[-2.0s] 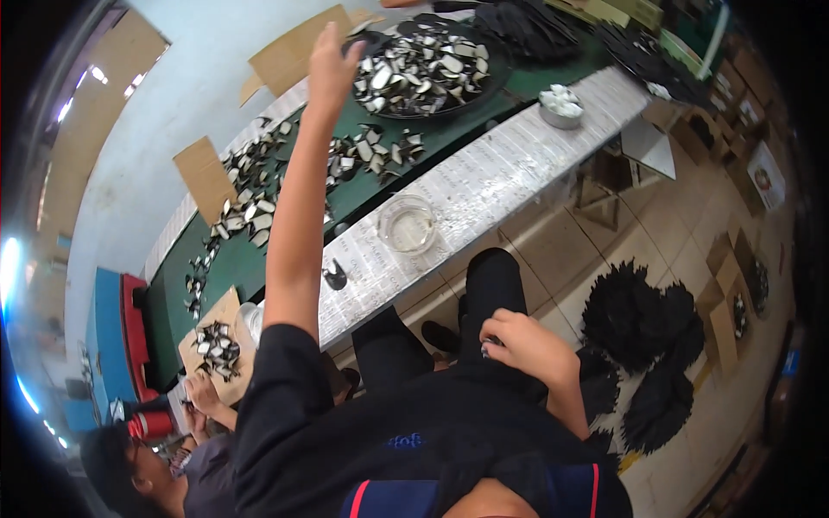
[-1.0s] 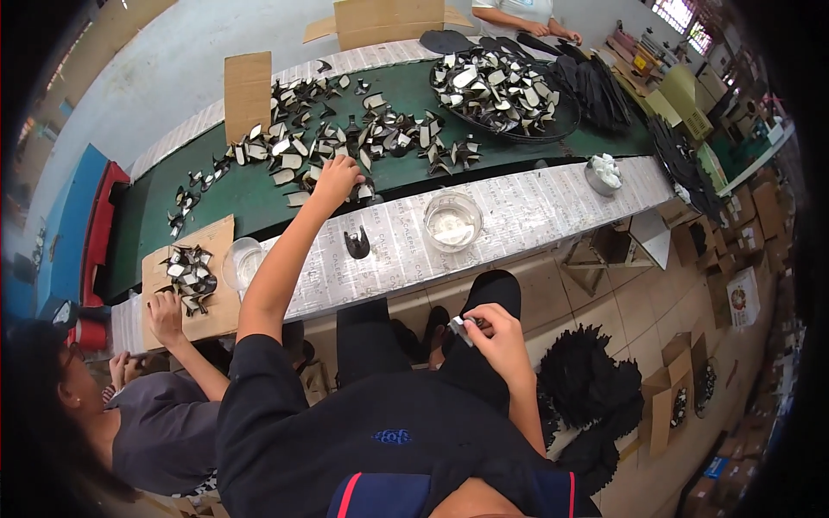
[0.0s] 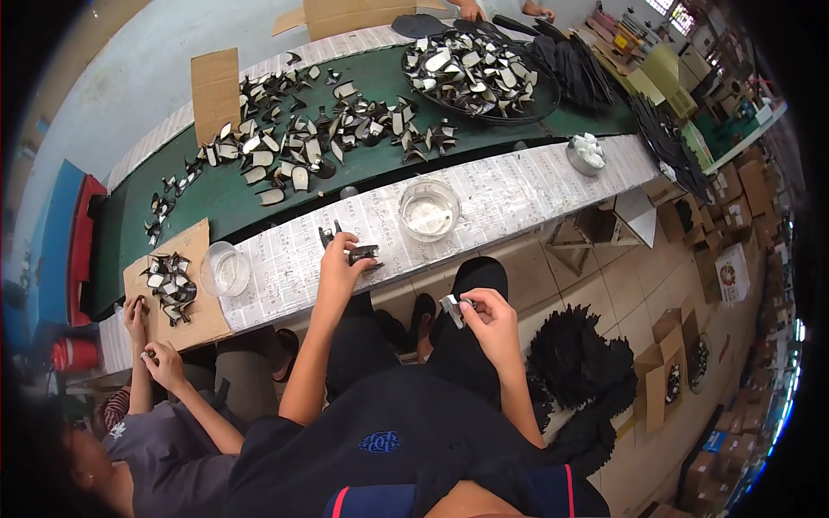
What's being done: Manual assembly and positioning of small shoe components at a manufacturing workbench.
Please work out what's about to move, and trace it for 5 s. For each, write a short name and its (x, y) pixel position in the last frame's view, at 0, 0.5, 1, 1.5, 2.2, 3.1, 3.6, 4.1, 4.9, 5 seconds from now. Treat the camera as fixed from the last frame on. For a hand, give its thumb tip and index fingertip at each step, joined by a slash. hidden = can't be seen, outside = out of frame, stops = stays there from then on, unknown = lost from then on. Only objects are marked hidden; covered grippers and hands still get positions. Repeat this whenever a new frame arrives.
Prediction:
small metal tool with white pad: (453, 308) (445, 288) (409, 306) (411, 313) (409, 310) (425, 299) (415, 302) (436, 299) (443, 290) (440, 291)
black shoe heel piece with white lining: (361, 254) (375, 270) (391, 296) (394, 298) (395, 305) (400, 304) (397, 307) (402, 307) stops
left hand: (370, 258)/(356, 244) (366, 276)/(369, 266) (385, 307)/(385, 288) (385, 308)/(388, 292) (391, 315)/(391, 299) stops
right hand: (465, 305)/(465, 298) (456, 299)/(459, 284) (414, 333)/(418, 316) (420, 329)/(425, 313) (421, 325)/(420, 309) (437, 312)/(439, 297) (421, 315)/(423, 300) (445, 306)/(450, 290) (449, 298)/(455, 282) (448, 299)/(455, 282)

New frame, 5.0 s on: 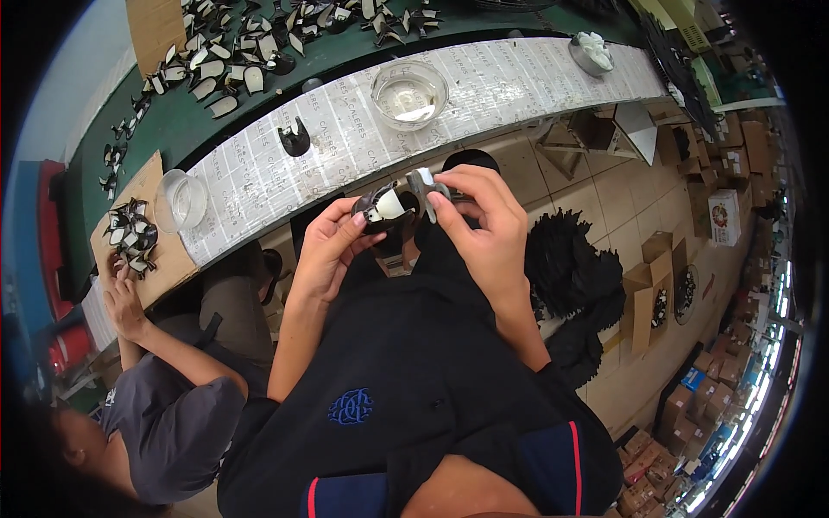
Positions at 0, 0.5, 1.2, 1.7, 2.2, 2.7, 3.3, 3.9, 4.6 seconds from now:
small metal tool with white pad: (425, 188) (399, 192) (392, 216) (404, 229) (395, 210) (423, 192) (429, 189) (396, 214) (424, 217)
right hand: (436, 197)/(444, 176) (411, 206)/(416, 186) (394, 239)/(397, 218) (424, 231)/(424, 209) (408, 230)/(410, 207) (431, 210)/(439, 191) (435, 208)/(445, 189) (415, 224)/(416, 202) (441, 212)/(435, 206)

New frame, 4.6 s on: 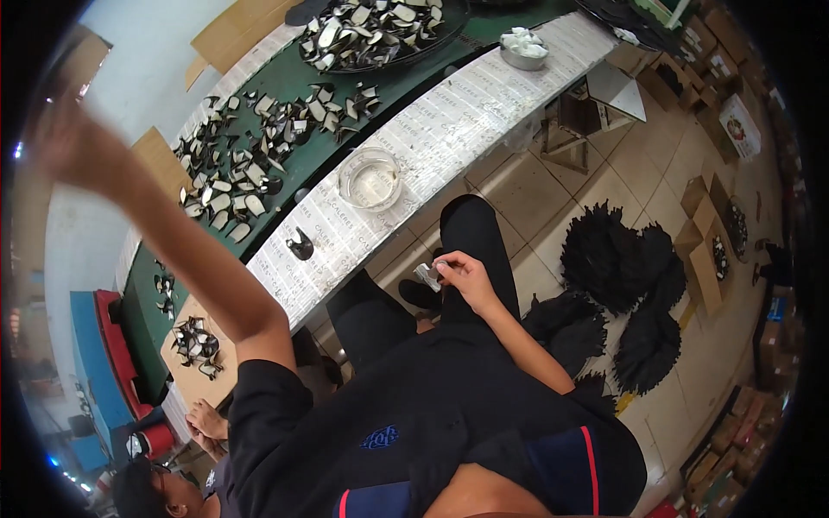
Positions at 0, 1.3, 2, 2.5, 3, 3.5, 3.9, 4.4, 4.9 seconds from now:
small metal tool with white pad: (429, 276) (432, 273) (406, 266) (363, 287) (371, 294) (378, 295) (370, 285) (382, 262) (370, 285)
black shoe heel piece with white lining: hidden (278, 218) (289, 268) (362, 286) stops
left hand: (75, 95)/(76, 91) (267, 218)/(265, 211) (292, 280)/(282, 273) (356, 297)/(350, 276) (359, 297)/(358, 280) (360, 298)/(360, 280) (363, 298)/(362, 281) (359, 297)/(361, 282) (354, 293)/(361, 285)
right hand: (442, 267)/(437, 263) (444, 261)/(441, 259) (420, 257)/(417, 251) (379, 308)/(368, 295) (381, 312)/(371, 299) (395, 296)/(389, 278) (385, 299)/(376, 285) (397, 273)/(392, 257) (384, 297)/(379, 279)

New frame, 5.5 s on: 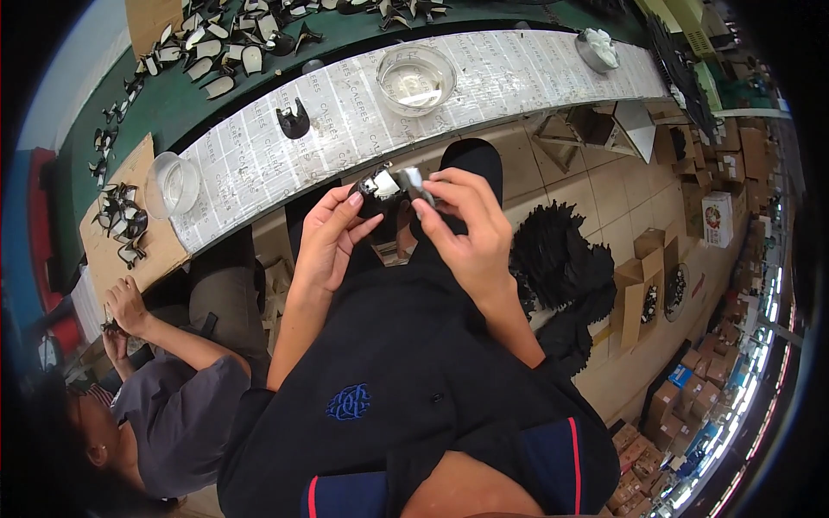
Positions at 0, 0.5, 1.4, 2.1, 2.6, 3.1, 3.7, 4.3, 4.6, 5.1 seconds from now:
small metal tool with white pad: (416, 185) (428, 175) (424, 194) (430, 203) (424, 203) (428, 194) (380, 197) (394, 210) (386, 197) (395, 176)
black shoe heel piece with white lining: (293, 122) (293, 122) (293, 122) (293, 122) (297, 116) (337, 163) (366, 192) (360, 195) (364, 196) (368, 195)
right hand: (420, 207)/(431, 186) (434, 194)/(443, 176) (446, 189)/(440, 180) (445, 198)/(441, 194) (441, 194)/(436, 190) (443, 197)/(443, 187) (390, 218)/(390, 200) (416, 208)/(415, 191) (407, 208)/(407, 191) (406, 195)/(409, 176)

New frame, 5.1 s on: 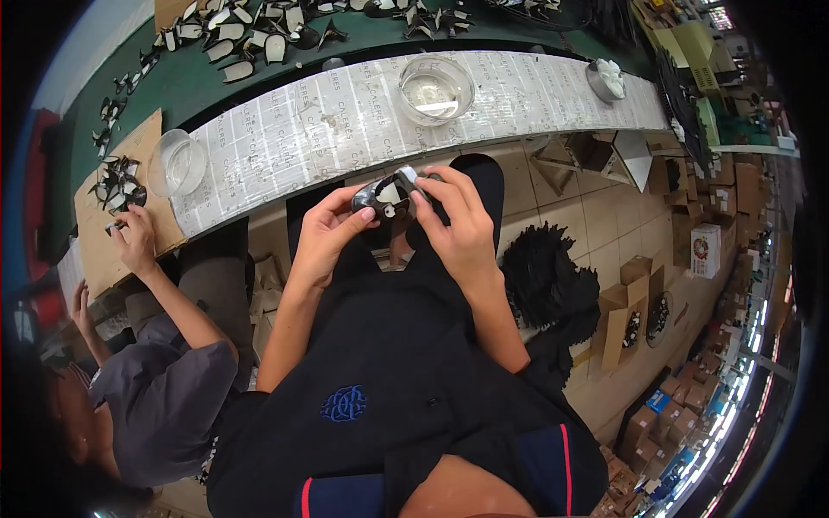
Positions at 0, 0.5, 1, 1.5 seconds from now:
small metal tool with white pad: (411, 180) (433, 194) (452, 197) (406, 203)
right hand: (419, 200)/(425, 182) (449, 199)/(456, 183) (472, 200)/(478, 184) (415, 226)/(424, 202)

